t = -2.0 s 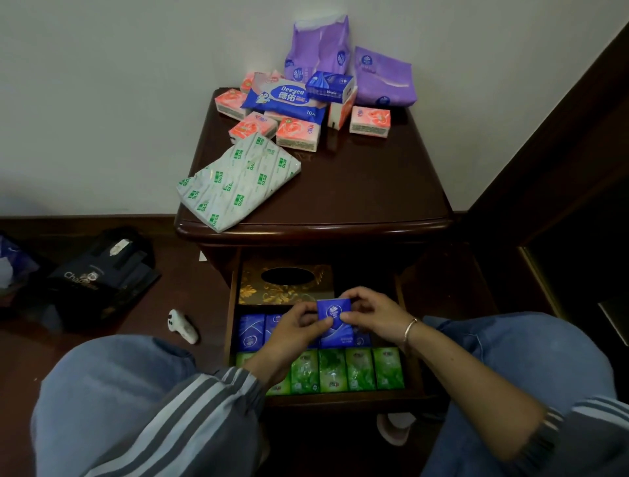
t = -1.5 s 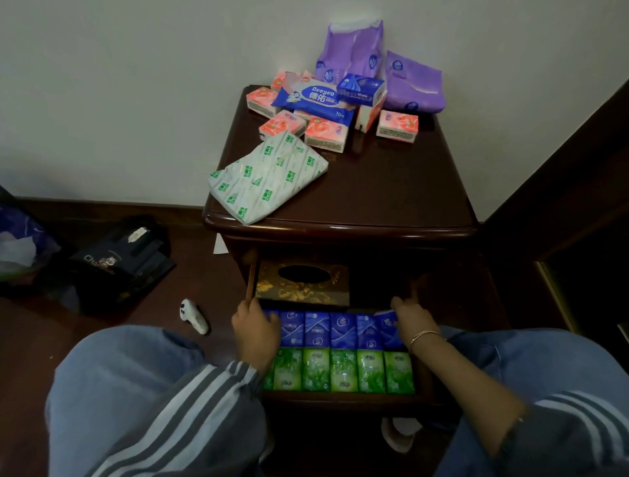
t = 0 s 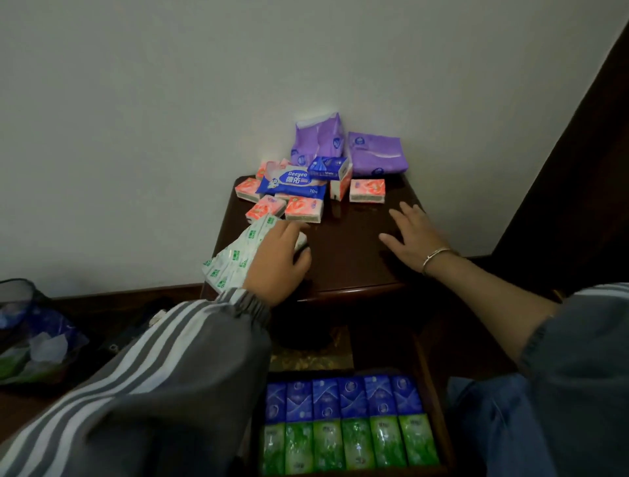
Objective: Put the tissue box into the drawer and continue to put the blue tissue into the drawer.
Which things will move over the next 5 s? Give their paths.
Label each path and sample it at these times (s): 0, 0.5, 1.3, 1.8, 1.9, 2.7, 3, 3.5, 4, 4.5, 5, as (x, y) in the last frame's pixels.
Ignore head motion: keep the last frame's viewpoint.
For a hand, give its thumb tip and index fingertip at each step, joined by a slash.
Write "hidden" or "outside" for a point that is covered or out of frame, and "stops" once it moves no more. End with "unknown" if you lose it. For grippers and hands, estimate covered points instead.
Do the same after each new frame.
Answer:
blue pocket tissue pack: (328, 168) (336, 169) (354, 328) (414, 393) (410, 391) (403, 381) (399, 381) (405, 391) stops
white tissue pack with green print: (239, 258) (239, 258) (239, 258) (239, 258) (239, 258) (239, 258) (239, 258) (323, 326) (396, 387) (399, 365) (379, 350)
left hand: (307, 247)/(307, 226) (328, 184)/(330, 152) (353, 350)/(353, 292) (282, 408)/(257, 380) (274, 411)/(252, 398) (262, 385)/(245, 380) (259, 302)/(238, 277) (279, 353)/(294, 337) (272, 402)/(254, 367) (267, 409)/(254, 407) (264, 410)/(254, 408)
right hand: (382, 236)/(393, 212) (377, 238)/(388, 214) (367, 299)/(357, 303) (428, 397)/(435, 403) (422, 390)/(431, 384) (398, 399)/(402, 397) (394, 379)/(390, 373) (403, 311)/(371, 329) (425, 399)/(421, 391) (411, 385)/(415, 380) (392, 359)/(398, 356)

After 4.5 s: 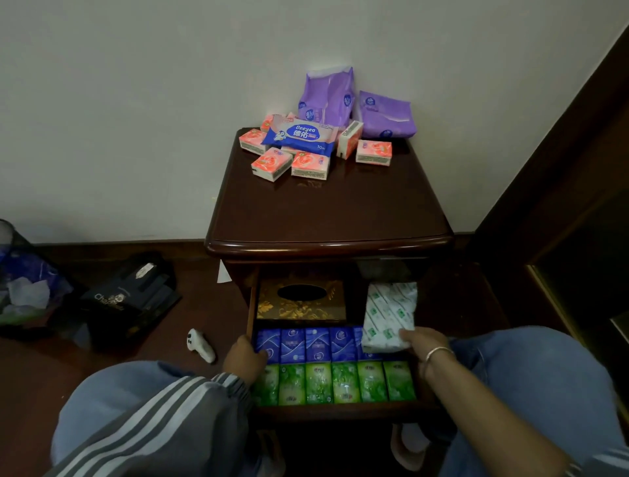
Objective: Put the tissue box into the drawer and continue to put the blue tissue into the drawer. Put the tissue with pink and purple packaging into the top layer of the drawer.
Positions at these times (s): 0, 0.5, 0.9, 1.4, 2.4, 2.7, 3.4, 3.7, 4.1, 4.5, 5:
white tissue pack with green print: (389, 316) (370, 303) (365, 300) (366, 301) (369, 302) (366, 302) (368, 303) (369, 302) (369, 302) hidden hidden
wooden top drawer: hidden hidden hidden hidden hidden hidden hidden hidden (331, 267) (334, 286) (336, 301)
left hand: (263, 350)/(250, 348) (260, 350)/(250, 349) (259, 345)/(249, 347) (259, 346)/(249, 345) (261, 347)/(248, 346) (261, 346)/(249, 345) (262, 346)/(248, 346) (258, 339)/(241, 331) (247, 293)/(231, 255) (185, 314)/(208, 310) (305, 315)/(283, 348)
right hand: (398, 333)/(401, 330) (382, 312)/(387, 310) (376, 317)/(378, 302) (360, 328)/(368, 313) (365, 329)/(373, 317) (363, 329)/(372, 317) (367, 329)/(378, 321) (377, 316)/(381, 303) (408, 286)/(435, 254) (460, 293)/(443, 286) (361, 310)/(377, 343)

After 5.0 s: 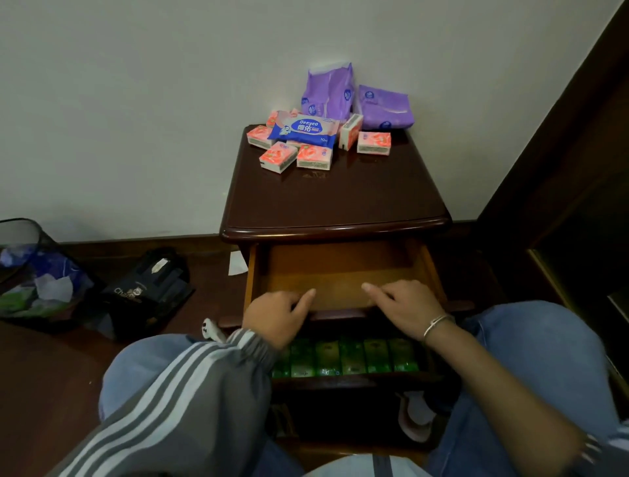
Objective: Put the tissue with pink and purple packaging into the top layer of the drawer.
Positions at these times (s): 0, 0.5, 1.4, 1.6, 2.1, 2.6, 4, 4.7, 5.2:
wooden top drawer: (342, 283) (349, 304) stops
pink pocket tissue pack: (278, 156) (278, 156) (283, 152) (319, 145) (296, 167) (283, 171) (283, 168) (280, 169) (271, 241)
pink pocket tissue pack: (314, 157) (314, 157) (314, 157) (314, 157) (303, 176) (292, 177) (292, 176) (289, 179) (286, 247)
pink pocket tissue pack: (374, 143) (374, 143) (374, 143) (374, 143) (374, 143) (363, 138) (383, 180) (349, 171) (352, 257)
pink pocket tissue pack: (351, 132) (351, 132) (351, 132) (351, 132) (351, 132) (351, 132) (351, 132) (341, 184) (334, 268)
left hand: (314, 290)/(295, 319) (288, 255)/(295, 264) (294, 155)/(274, 147) (324, 161)/(314, 136) (301, 185)/(283, 171) (294, 185)/(272, 173) (294, 185)/(272, 174) (292, 184)/(269, 172) (292, 257)/(275, 246)
right hand: (364, 283)/(380, 314) (381, 230)/(374, 231) (373, 189)/(387, 173) (375, 188)/(388, 172) (379, 188)/(389, 175) (350, 139)/(356, 114) (381, 191)/(375, 165) (332, 192)/(359, 164) (335, 279)/(348, 234)

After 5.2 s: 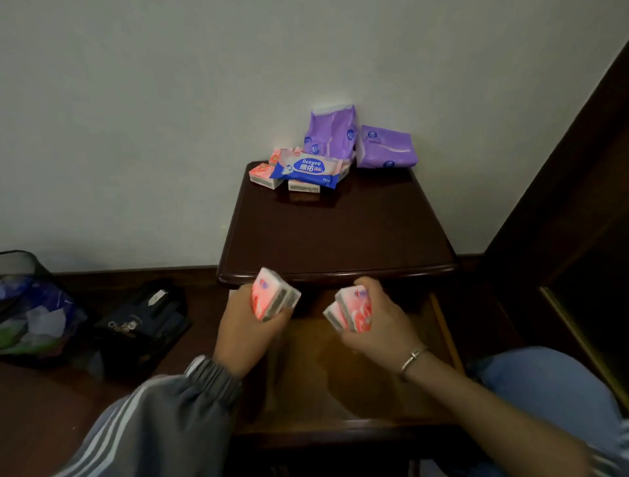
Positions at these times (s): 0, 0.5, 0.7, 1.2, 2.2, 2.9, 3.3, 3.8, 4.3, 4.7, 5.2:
pink pocket tissue pack: (268, 294) (297, 355) (293, 361) (292, 377) (265, 393) (265, 393) (265, 393) (265, 393) (265, 393) hidden hidden
pink pocket tissue pack: (285, 300) (304, 370) (310, 394) (305, 402) hidden hidden hidden hidden hidden hidden hidden
pink pocket tissue pack: (356, 308) (348, 355) (349, 355) (348, 361) (303, 391) (300, 392) (300, 392) (300, 392) (300, 392) hidden hidden
pink pocket tissue pack: (336, 317) (333, 364) (339, 381) (339, 383) hidden hidden hidden hidden hidden hidden hidden
pink and blue wet wipes pack: (308, 168) (308, 168) (308, 168) (308, 168) (308, 168) (308, 168) (308, 168) (308, 168) (308, 168) (310, 169) (342, 187)
left hand: (292, 309)/(273, 297) (322, 370)/(267, 339) (305, 351)/(272, 327) (310, 362)/(294, 347) (244, 345)/(247, 333) (245, 346)/(246, 333) (245, 344)/(246, 330) (219, 285)/(219, 271) (288, 196)/(284, 170) (305, 180)/(305, 160) (326, 196)/(329, 188)
right hand: (338, 334)/(351, 283) (319, 382)/(359, 322) (331, 362)/(362, 319) (342, 353)/(354, 331) (288, 389)/(300, 372) (264, 335)/(259, 362) (335, 288)/(323, 291) (374, 222)/(387, 205) (376, 220)/(388, 202) (375, 219)/(387, 202) (408, 197)/(406, 192)

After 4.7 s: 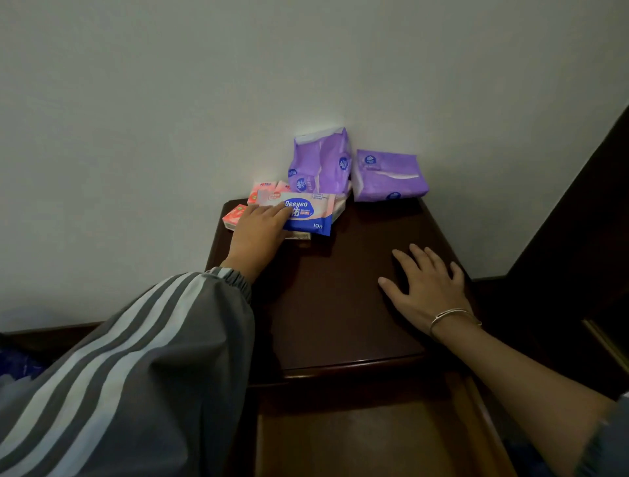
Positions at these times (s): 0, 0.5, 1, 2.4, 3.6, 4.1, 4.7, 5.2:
pink and blue wet wipes pack: (296, 211) (337, 242) (352, 288) stops
pink pocket tissue pack: (234, 217) (234, 217) (244, 217) (277, 245) (227, 263) (216, 266) (226, 264) (229, 261)
pink pocket tissue pack: (297, 235) (297, 235) (297, 235) (283, 260) (209, 246) (200, 248) (204, 248) (207, 249)
pink pocket tissue pack: (260, 192) (260, 192) (260, 192) (260, 192) (259, 193) (241, 237) (248, 220) (285, 232)
pink pocket tissue pack: (281, 188) (281, 188) (281, 188) (281, 188) (283, 195) (275, 221) (288, 244) (273, 224)
left hand: (290, 227)/(289, 202) (316, 258)/(319, 245) (272, 229)/(261, 218) (282, 270)/(265, 233) (235, 261)/(193, 253) (227, 259)/(182, 257) (232, 269)/(184, 256) (236, 273)/(189, 254)
right hand: (382, 276)/(396, 248) (425, 248)/(420, 238) (384, 270)/(403, 246) (387, 270)/(402, 250) (249, 226)/(252, 201) (273, 242)/(264, 240) (238, 238)/(239, 203) (286, 254)/(282, 215)

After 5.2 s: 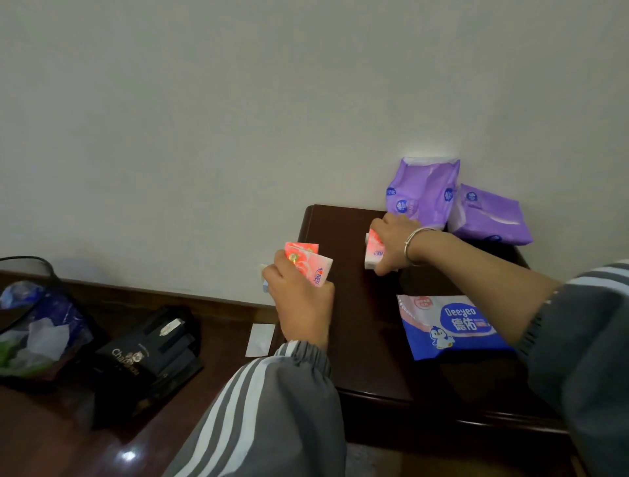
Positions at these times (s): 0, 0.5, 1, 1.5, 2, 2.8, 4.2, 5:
pink pocket tissue pack: (310, 265) (303, 265) (231, 373) (195, 470) (208, 452) (226, 447) outside outside
pink pocket tissue pack: (302, 249) (298, 249) (248, 343) (218, 444) (229, 427) (247, 424) (329, 468) (327, 476)
pink pocket tissue pack: (374, 249) (379, 254) (457, 415) outside (339, 466) (364, 475) outside hidden
pink pocket tissue pack: (369, 239) (384, 292) (415, 400) outside (319, 468) (319, 468) (319, 468) hidden
left hand: (326, 280)/(287, 251) (323, 278)/(282, 253) (277, 385)/(220, 362) outside/(185, 463) (247, 467)/(198, 439) (264, 470)/(214, 430) outside/(343, 419) outside/(321, 432)
right hand: (374, 272)/(373, 231) (375, 283)/(384, 238) (421, 474)/(435, 370) outside/(339, 452) outside/(326, 437) outside/(358, 417) outside/(438, 463) (370, 470)/(380, 423)

